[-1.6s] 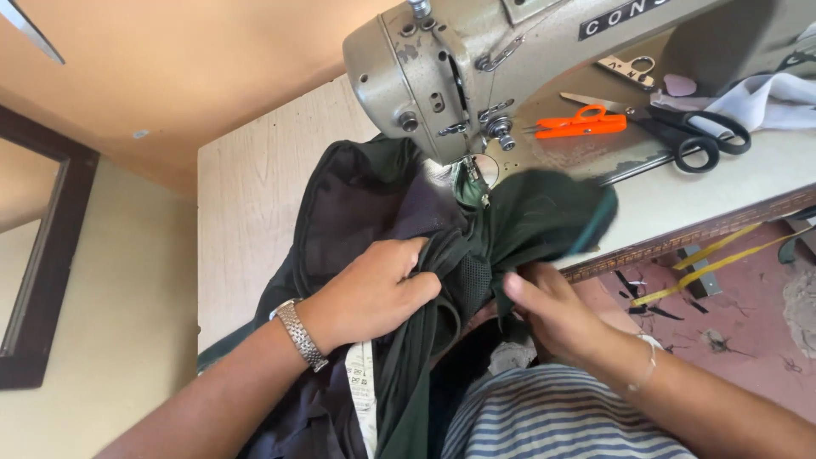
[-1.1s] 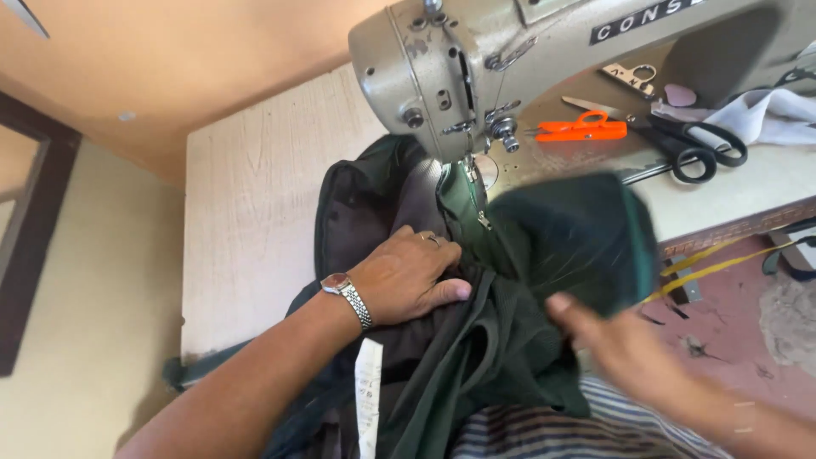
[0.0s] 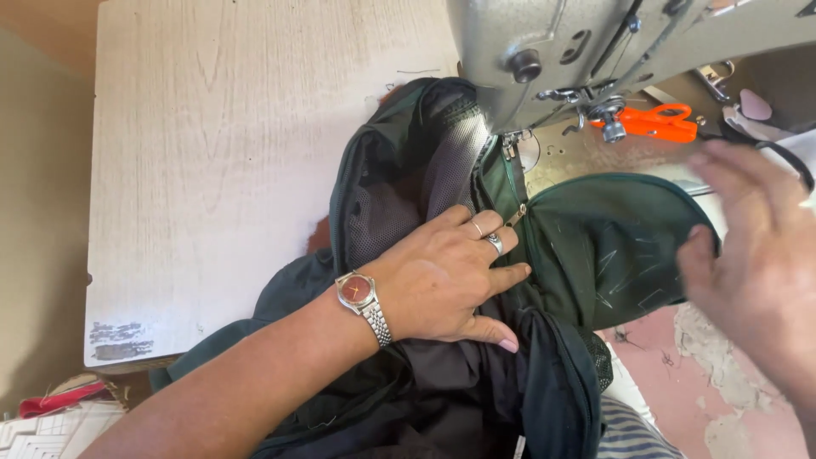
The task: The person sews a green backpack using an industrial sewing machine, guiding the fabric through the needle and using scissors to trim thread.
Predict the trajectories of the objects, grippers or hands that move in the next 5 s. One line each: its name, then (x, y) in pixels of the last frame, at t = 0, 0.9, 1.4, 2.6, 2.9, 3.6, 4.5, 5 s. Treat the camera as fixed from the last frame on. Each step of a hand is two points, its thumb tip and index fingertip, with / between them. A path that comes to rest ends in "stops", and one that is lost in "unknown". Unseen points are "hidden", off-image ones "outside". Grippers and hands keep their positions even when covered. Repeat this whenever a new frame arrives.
left hand: (517, 348)/(523, 265) (513, 322)/(509, 263) (511, 322)/(509, 267) (514, 360)/(525, 279) (516, 350)/(527, 280) (514, 350)/(526, 283) (504, 346)/(505, 288) (504, 351)/(510, 292)
right hand: (694, 226)/(693, 160) (531, 232)/(545, 199) (617, 230)/(634, 194) (732, 248)/(719, 234) (718, 221)/(686, 219) (526, 232)/(519, 207) (534, 200)/(541, 206) (536, 186)/(548, 194)

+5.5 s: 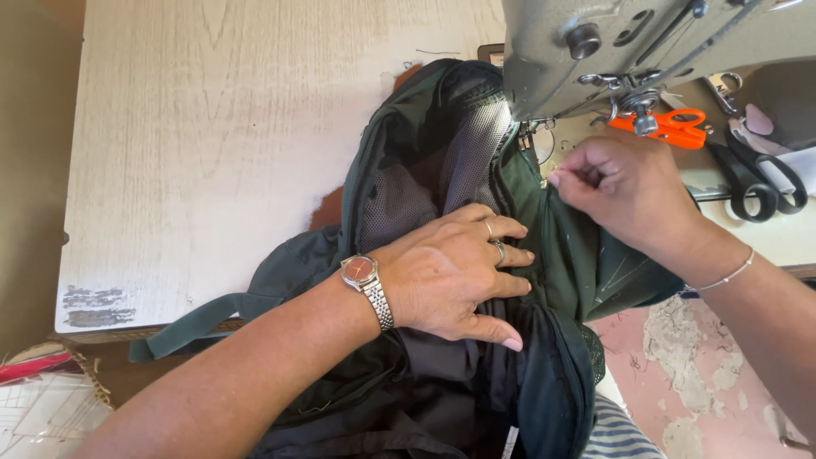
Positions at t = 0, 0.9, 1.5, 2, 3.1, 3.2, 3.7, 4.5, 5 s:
dark green backpack: (456, 274) (456, 277) (454, 274) (474, 274) (458, 276) (458, 277) (453, 262) (448, 252) (450, 252)
orange thread snips: (663, 129) (663, 129) (663, 129) (663, 129) (663, 129) (663, 129) (632, 156) (578, 201) (580, 200)
left hand: (515, 348)/(520, 290) (516, 349)/(522, 291) (516, 344)/(522, 290) (564, 207)/(544, 189) (505, 222)/(542, 205) (513, 231)/(548, 206) (493, 221)/(533, 207) (509, 224)/(551, 215) (507, 225)/(550, 217)
right hand: (559, 175)/(570, 185) (552, 177)/(562, 187) (556, 205)/(559, 196) (644, 328)/(570, 286) (569, 278)/(551, 238) (581, 269)/(566, 236) (679, 132)/(656, 118) (572, 203)/(580, 170) (579, 204)/(582, 170)

